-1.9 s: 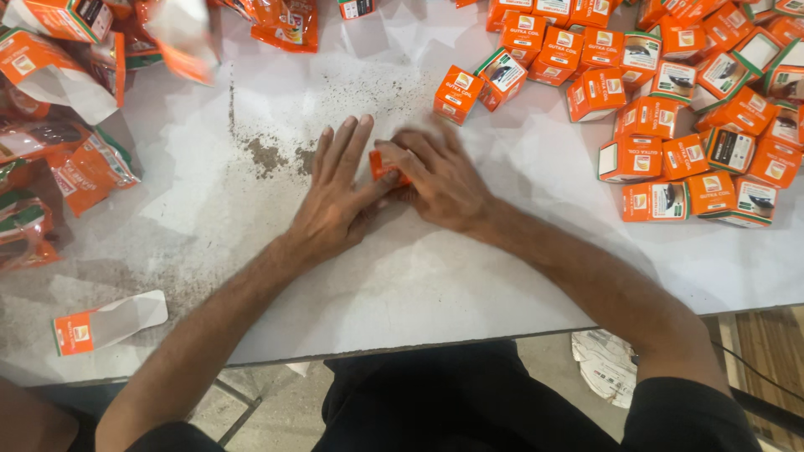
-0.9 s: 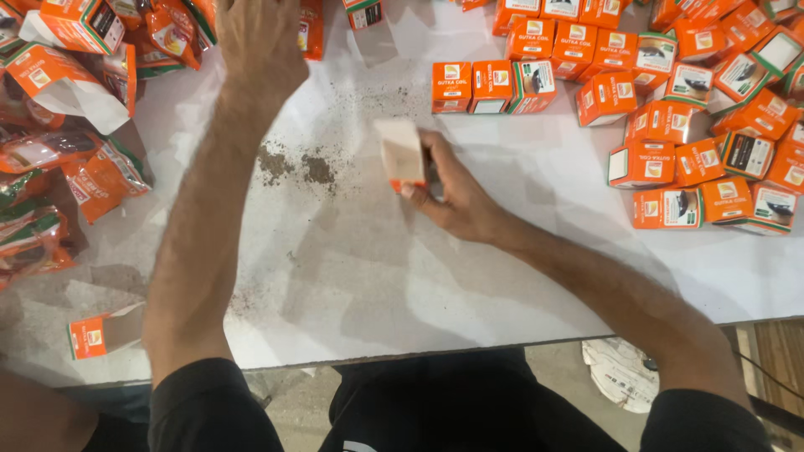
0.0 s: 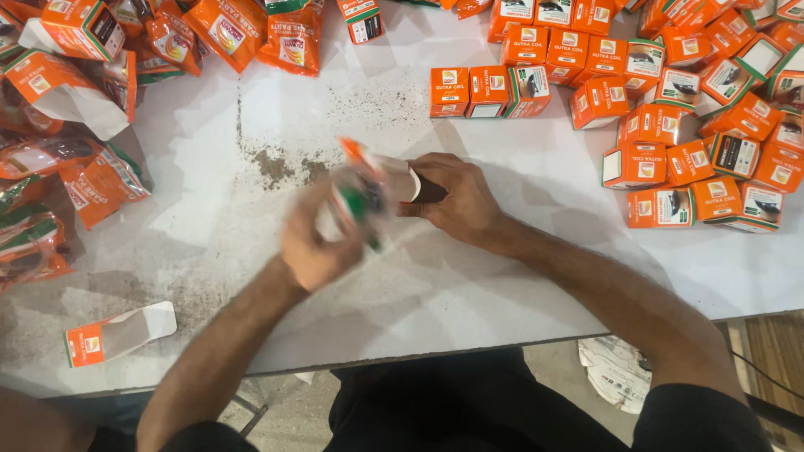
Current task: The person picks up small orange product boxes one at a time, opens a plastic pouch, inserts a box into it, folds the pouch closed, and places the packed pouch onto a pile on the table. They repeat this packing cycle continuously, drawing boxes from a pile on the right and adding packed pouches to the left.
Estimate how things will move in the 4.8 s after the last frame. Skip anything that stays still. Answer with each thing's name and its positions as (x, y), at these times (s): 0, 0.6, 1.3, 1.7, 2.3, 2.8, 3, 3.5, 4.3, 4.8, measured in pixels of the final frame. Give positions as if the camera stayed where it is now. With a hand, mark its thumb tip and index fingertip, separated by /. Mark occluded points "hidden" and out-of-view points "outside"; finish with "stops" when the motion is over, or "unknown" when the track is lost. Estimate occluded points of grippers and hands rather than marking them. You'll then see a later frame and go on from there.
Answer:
small orange product box: (402, 183) (392, 169) (395, 173) (388, 160) (389, 168) (402, 174) (403, 177) (384, 71) hidden hidden
small orange product box: (361, 20) (361, 20) (361, 20) (361, 20) (361, 20) (361, 20) (361, 20) (361, 20) (426, 121) (443, 115)
orange and green plastic pouch: (359, 195) (386, 172) (396, 177) (393, 164) hidden hidden hidden hidden hidden hidden
orange and green plastic pouch: (290, 43) (290, 43) (290, 43) (290, 43) (290, 43) (290, 43) (290, 43) (290, 43) (290, 43) (371, 111)
left hand: (374, 214)/(376, 185) (400, 195)/(397, 182) (389, 177)/(387, 168) (390, 151)/(375, 145) (385, 166)/(390, 151) (394, 191)/(393, 174) (392, 196)/(391, 185) (402, 101)/(399, 67) (374, 123)/(361, 62) (354, 116)/(358, 90)
right hand: (403, 211)/(406, 170) (402, 210)/(399, 165) (406, 206)/(404, 156) (403, 198)/(415, 142) (405, 197)/(397, 159) (403, 200)/(415, 159) (401, 201)/(413, 156) (390, 208)/(390, 178) (422, 158)/(429, 112) (431, 156)/(413, 126)

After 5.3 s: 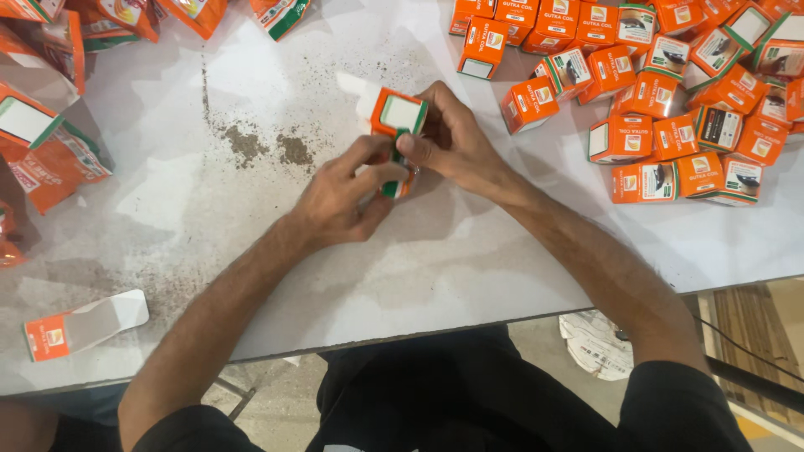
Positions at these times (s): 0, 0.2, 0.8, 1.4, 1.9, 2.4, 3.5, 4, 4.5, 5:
small orange product box: (394, 112) (402, 134) (393, 153) (394, 157) (380, 137) (380, 155) (395, 156) hidden hidden hidden
small orange product box: hidden hidden hidden hidden (400, 27) (400, 27) (400, 27) (428, 49) (390, 136) (400, 158)
orange and green plastic pouch: (397, 176) (403, 197) (317, 195) (379, 166) (379, 137) hidden hidden hidden hidden hidden
orange and green plastic pouch: (280, 15) (280, 15) (280, 15) (280, 15) (280, 15) (280, 15) (280, 15) (280, 15) (297, 12) (396, 154)
left hand: (383, 194)/(397, 171) (379, 214)/(398, 197) (349, 231)/(334, 230) (369, 180)/(375, 163) (367, 137)/(360, 133) (365, 144)/(360, 144) (376, 183)/(382, 161) (408, 89)/(423, 59) (290, 30)/outside (401, 182)/(389, 160)
right hand: (402, 144)/(403, 113) (404, 166)/(395, 126) (393, 188)/(392, 137) (388, 194)/(391, 140) (393, 185)/(401, 119) (391, 186)/(384, 141) (400, 168)/(400, 122) (431, 123)/(497, 38) (401, 172)/(407, 117) (398, 194)/(405, 150)

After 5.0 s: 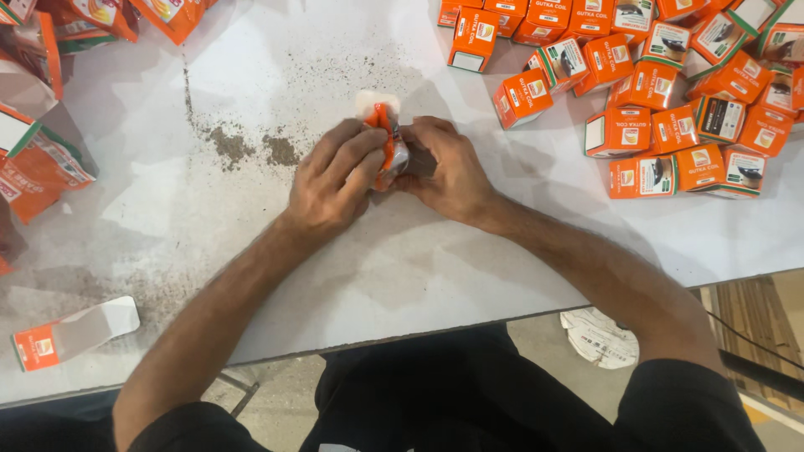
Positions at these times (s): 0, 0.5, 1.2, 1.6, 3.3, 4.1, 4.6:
small orange product box: (392, 148) (377, 145) (375, 148) (381, 156) hidden hidden hidden
small orange product box: hidden hidden (369, 6) (369, 6) (380, 124) (380, 146) (368, 137)
orange and green plastic pouch: (172, 15) (172, 15) (172, 15) (172, 15) outside (377, 149) (367, 139)
left hand: (392, 173)/(378, 151) (368, 143)/(353, 119) (372, 145)/(373, 137) (381, 176)/(378, 148) (235, 2)/outside (377, 153)/(369, 141) (367, 127)/(354, 109)
right hand: (391, 186)/(398, 139) (386, 183)/(396, 125) (391, 178)/(393, 124) (393, 172)/(401, 131) (385, 160)/(398, 94) (382, 182)/(389, 131) (391, 185)/(387, 125)

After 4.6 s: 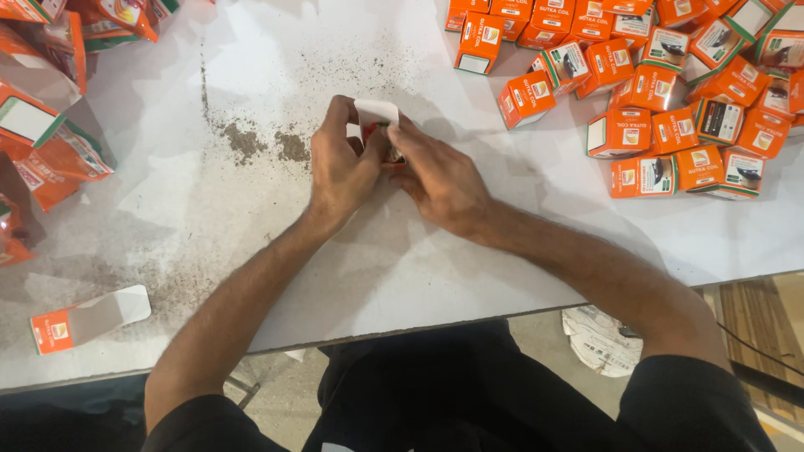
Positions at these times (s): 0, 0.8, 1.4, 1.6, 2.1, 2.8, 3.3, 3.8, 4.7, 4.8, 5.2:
small orange product box: (378, 136) (388, 149) (390, 162) (392, 152) (399, 158) (400, 160) (518, 55) stops
small orange product box: hidden (146, 57) (146, 57) (146, 57) (146, 57) (146, 57) (284, 116) (383, 135) (387, 151) (390, 143) (379, 140)
left hand: (375, 128)/(363, 111) (388, 171)/(386, 137) (392, 172)/(382, 180) (384, 160)/(385, 145) (397, 182)/(391, 166) (398, 173)/(386, 175) (291, 132)/(274, 86) unknown
right hand: (398, 186)/(395, 126) (403, 163)/(410, 126) (405, 170)/(387, 117) (392, 181)/(389, 109) (399, 186)/(392, 112) (406, 174)/(409, 98) (384, 182)/(392, 105) (385, 167)/(396, 111) (389, 182)/(392, 134) (391, 181)/(391, 132) (388, 180)/(399, 122)

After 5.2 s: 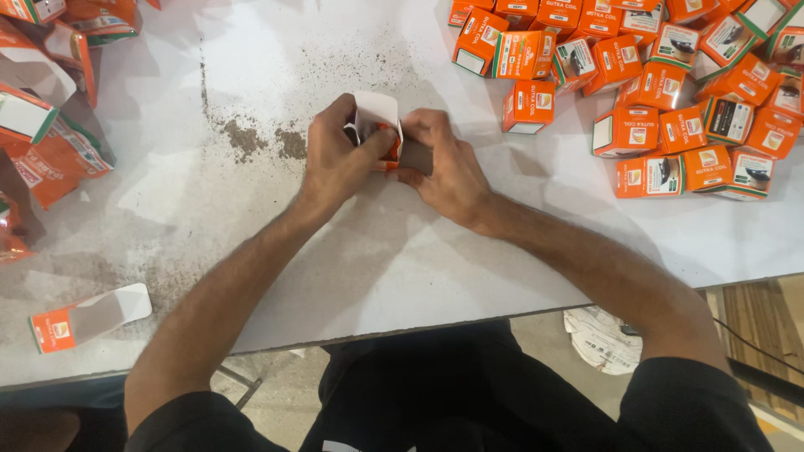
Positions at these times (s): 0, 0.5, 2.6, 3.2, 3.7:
small orange product box: hidden hidden (405, 126) (419, 152) (386, 141)
orange and green plastic pouch: hidden hidden outside (409, 168) (386, 143)
left hand: (386, 135)/(379, 120) (371, 131)/(373, 133) (235, 21)/(227, 13) (398, 171)/(403, 143) (379, 137)/(355, 102)
right hand: (390, 176)/(400, 117) (392, 172)/(391, 141) (403, 155)/(409, 101) (400, 170)/(398, 126) (395, 178)/(400, 116)

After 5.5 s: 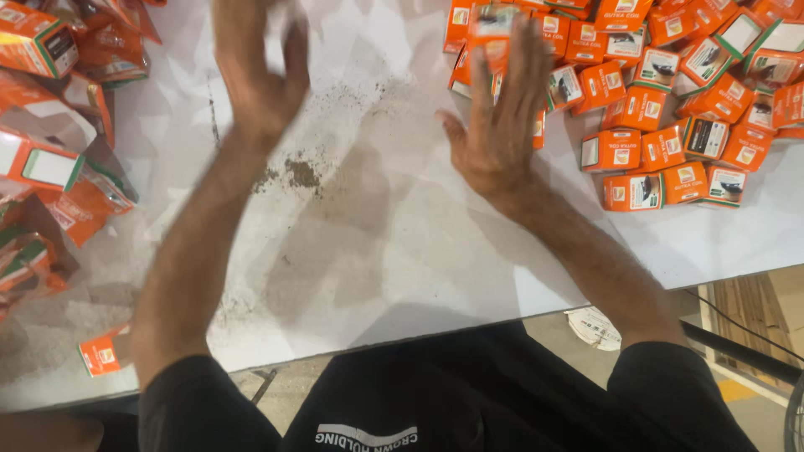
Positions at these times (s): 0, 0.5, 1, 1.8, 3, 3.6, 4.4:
small orange product box: (495, 31) outside outside hidden hidden hidden hidden
small orange product box: hidden outside (403, 156) (405, 151) (397, 157) (407, 161) (404, 41)
small orange product box: hidden hidden hidden hidden hidden (291, 68) (418, 143)
orange and green plastic pouch: hidden hidden outside (409, 158) hidden hidden hidden
right hand: (431, 123)/(455, 76) (422, 165)/(465, 90) (402, 181)/(410, 130) (408, 186)/(405, 138) (406, 179)/(411, 158) (408, 181)/(420, 147) (407, 176)/(407, 129)

